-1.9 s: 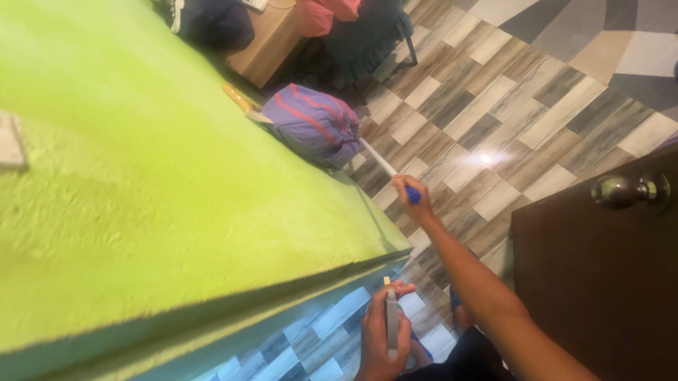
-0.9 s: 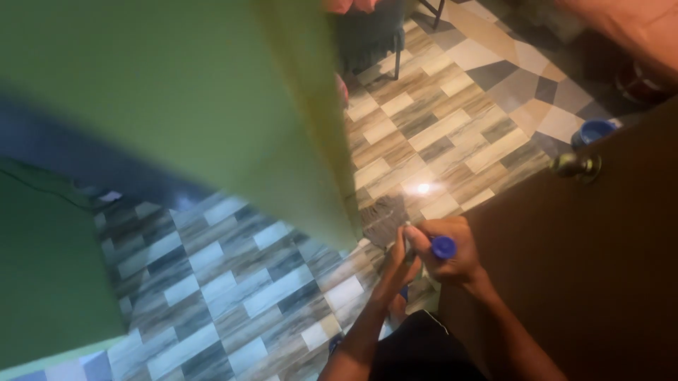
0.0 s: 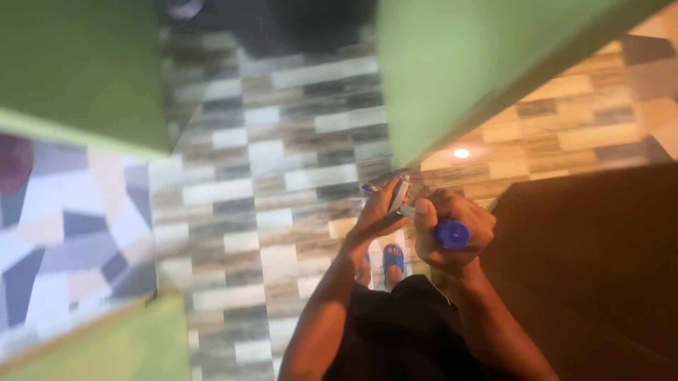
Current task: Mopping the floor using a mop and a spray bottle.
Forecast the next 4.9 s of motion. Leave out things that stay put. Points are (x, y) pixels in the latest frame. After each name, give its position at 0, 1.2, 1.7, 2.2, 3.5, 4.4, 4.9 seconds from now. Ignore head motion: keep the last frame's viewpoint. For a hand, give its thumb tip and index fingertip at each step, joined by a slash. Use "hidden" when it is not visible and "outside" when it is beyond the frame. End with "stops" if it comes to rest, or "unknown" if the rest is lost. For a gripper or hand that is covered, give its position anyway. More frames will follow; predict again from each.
string mop with blue grip: (409, 212) (428, 233) (277, 283) (178, 296) (305, 262) (355, 299) (169, 310)
green spray bottle: (398, 198) (412, 216) (287, 261) (225, 282) (300, 263) (351, 276) (207, 317)
left hand: (414, 214)/(407, 184) (432, 230)/(410, 197) (301, 265)/(286, 247) (230, 278)/(208, 272) (305, 259)/(300, 237) (361, 288)/(352, 262) (211, 314)/(205, 298)
right hand: (423, 195)/(429, 216) (498, 273)/(501, 272) (235, 332)/(241, 333) (231, 284)/(229, 285) (337, 264)/(340, 273) (393, 342)/(411, 344) (210, 334)/(210, 337)

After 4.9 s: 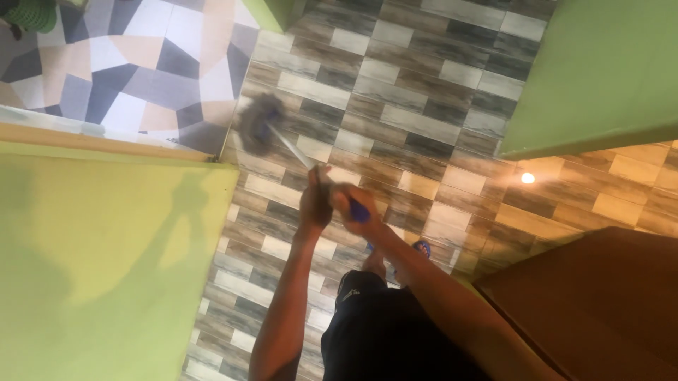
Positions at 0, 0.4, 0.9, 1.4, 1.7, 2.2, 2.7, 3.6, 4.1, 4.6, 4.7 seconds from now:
string mop with blue grip: (302, 158) (357, 173) (608, 306) (486, 306) (364, 280) (290, 242) (501, 363) (358, 305) (299, 262) outside outside
green spray bottle: (321, 184) (375, 188) (565, 277) (471, 274) (363, 258) (307, 249) (486, 327) (351, 280) (317, 257) (497, 341) (517, 357)
left hand: (327, 183)/(325, 167) (388, 187)/(379, 169) (586, 291)/(577, 268) (475, 292)/(480, 254) (368, 268)/(364, 236) (317, 245)/(316, 229) (501, 338)/(485, 308) (359, 286)/(361, 256) (326, 263)/(315, 238) (505, 356)/(498, 324) (523, 376)/(525, 342)
right hand: (337, 196)/(333, 199) (441, 212)/(433, 211) outside outside (379, 326)/(383, 336) (353, 297)/(345, 296) outside (394, 373)/(389, 367) (361, 316)/(355, 314) outside outside

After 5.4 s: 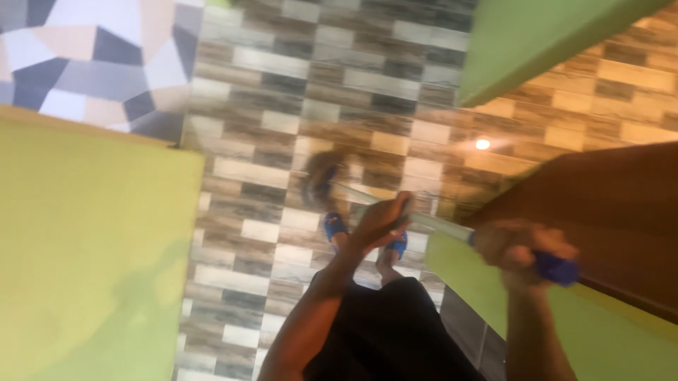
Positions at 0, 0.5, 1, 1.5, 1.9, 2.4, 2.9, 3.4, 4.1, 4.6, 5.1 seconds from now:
string mop with blue grip: (422, 220) (265, 204) (469, 276) (501, 303) (370, 290) (243, 295) (235, 304) (250, 302) (323, 277) (500, 324) (464, 318)
green spray bottle: (403, 210) (270, 225) (440, 246) (479, 277) (341, 279) (314, 328) (323, 317) (331, 317) (297, 288) (478, 291) (445, 284)
left hand: (412, 222)/(408, 195) (291, 205)/(278, 190) (450, 258)/(439, 232) (485, 289)/(486, 256) (367, 278)/(358, 251) (285, 288)/(295, 296) (290, 287)/(293, 293) (302, 282)/(305, 287) (324, 264)/(316, 247) (492, 305)/(486, 272) (447, 297)/(449, 267)
right hand: (510, 241)/(504, 252) (325, 228)/(323, 236) (575, 328)/(570, 341) (609, 352)/(597, 360) (433, 320)/(440, 327) (310, 292)/(317, 300) (306, 300)/(311, 309) (321, 298)/(323, 308) (386, 302)/(389, 311) outside outside

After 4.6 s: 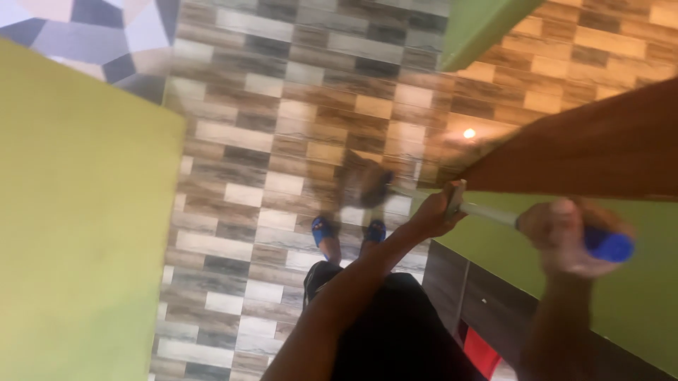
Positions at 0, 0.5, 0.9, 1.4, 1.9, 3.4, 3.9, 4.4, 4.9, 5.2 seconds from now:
string mop with blue grip: (471, 210) (436, 205) (255, 180) (320, 180) (454, 217) (415, 202) (440, 220) (310, 217) (266, 222) (406, 267)
green spray bottle: (453, 201) (421, 197) (264, 206) (338, 191) (443, 207) (382, 202) (428, 207) (300, 216) (284, 222) (387, 240)
left hand: (467, 213)/(461, 182) (424, 209)/(425, 180) (290, 195)/(269, 169) (348, 183)/(340, 165) (451, 221)/(452, 189) (408, 199)/(403, 173) (438, 222)/(437, 189) (310, 222)/(301, 193) (292, 219)/(280, 200) (402, 252)/(385, 222)
right hand: (544, 223)/(545, 231) (528, 224)/(526, 241) (314, 203)/(311, 206) (418, 180)/(422, 196) (475, 230)/(476, 237) (510, 223)/(503, 239) (466, 240)/(481, 260) (373, 232)/(368, 245) (345, 241)/(339, 244) (495, 308)/(483, 310)

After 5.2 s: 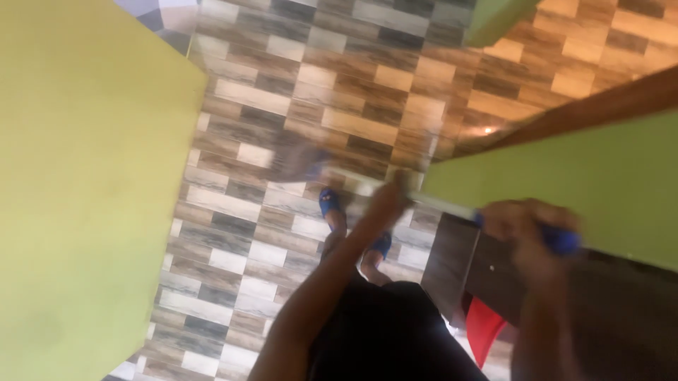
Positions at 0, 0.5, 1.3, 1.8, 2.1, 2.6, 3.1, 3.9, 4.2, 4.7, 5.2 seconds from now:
string mop with blue grip: (420, 198) (470, 241) (253, 180) (427, 224) (459, 234) (367, 213) (236, 178) (438, 232) (443, 240) (333, 224) (224, 199)
green spray bottle: (400, 187) (452, 221) (284, 195) (416, 204) (449, 219) (357, 203) (268, 199) (433, 218) (435, 224) (329, 211) (260, 213)
left hand: (415, 201)/(400, 169) (454, 235)/(460, 202) (294, 194)/(278, 174) (427, 221)/(421, 192) (456, 233)/(461, 202) (366, 211)/(363, 179) (280, 200)/(261, 181) (447, 231)/(441, 199) (443, 241)/(446, 204) (336, 209)/(330, 191) (270, 212)/(257, 194)
right hand: (515, 205)/(501, 208) (534, 284)/(539, 274) (302, 207)/(303, 209) (489, 253)/(475, 266) (475, 266)/(480, 273) (423, 244)/(415, 257) (287, 201)/(286, 205) (446, 241)/(452, 263) (469, 252)/(470, 266) (380, 251)/(375, 264) (275, 226)/(276, 232)

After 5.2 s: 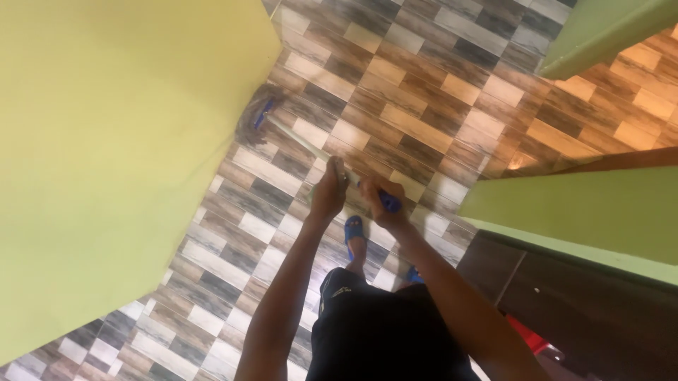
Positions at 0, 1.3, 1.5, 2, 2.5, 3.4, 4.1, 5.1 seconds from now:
string mop with blue grip: (316, 151) (537, 313) (466, 290) (373, 284) (356, 311) (369, 318) stops
green spray bottle: (337, 176) (497, 279) (408, 285) (353, 305) (349, 312) (354, 313) stops
left hand: (348, 177)/(338, 157) (504, 291)/(504, 259) (418, 263)/(405, 242) (324, 264)/(323, 273) (322, 271)/(324, 278) (320, 281)/(320, 287) (324, 278)/(323, 286) (324, 275)/(322, 285)
right hand: (368, 185)/(365, 191) outside (600, 323)/(608, 332) (419, 254)/(424, 264) (393, 292)/(399, 298) (411, 301)/(416, 307) (410, 312)/(414, 315) (412, 310)/(416, 314)

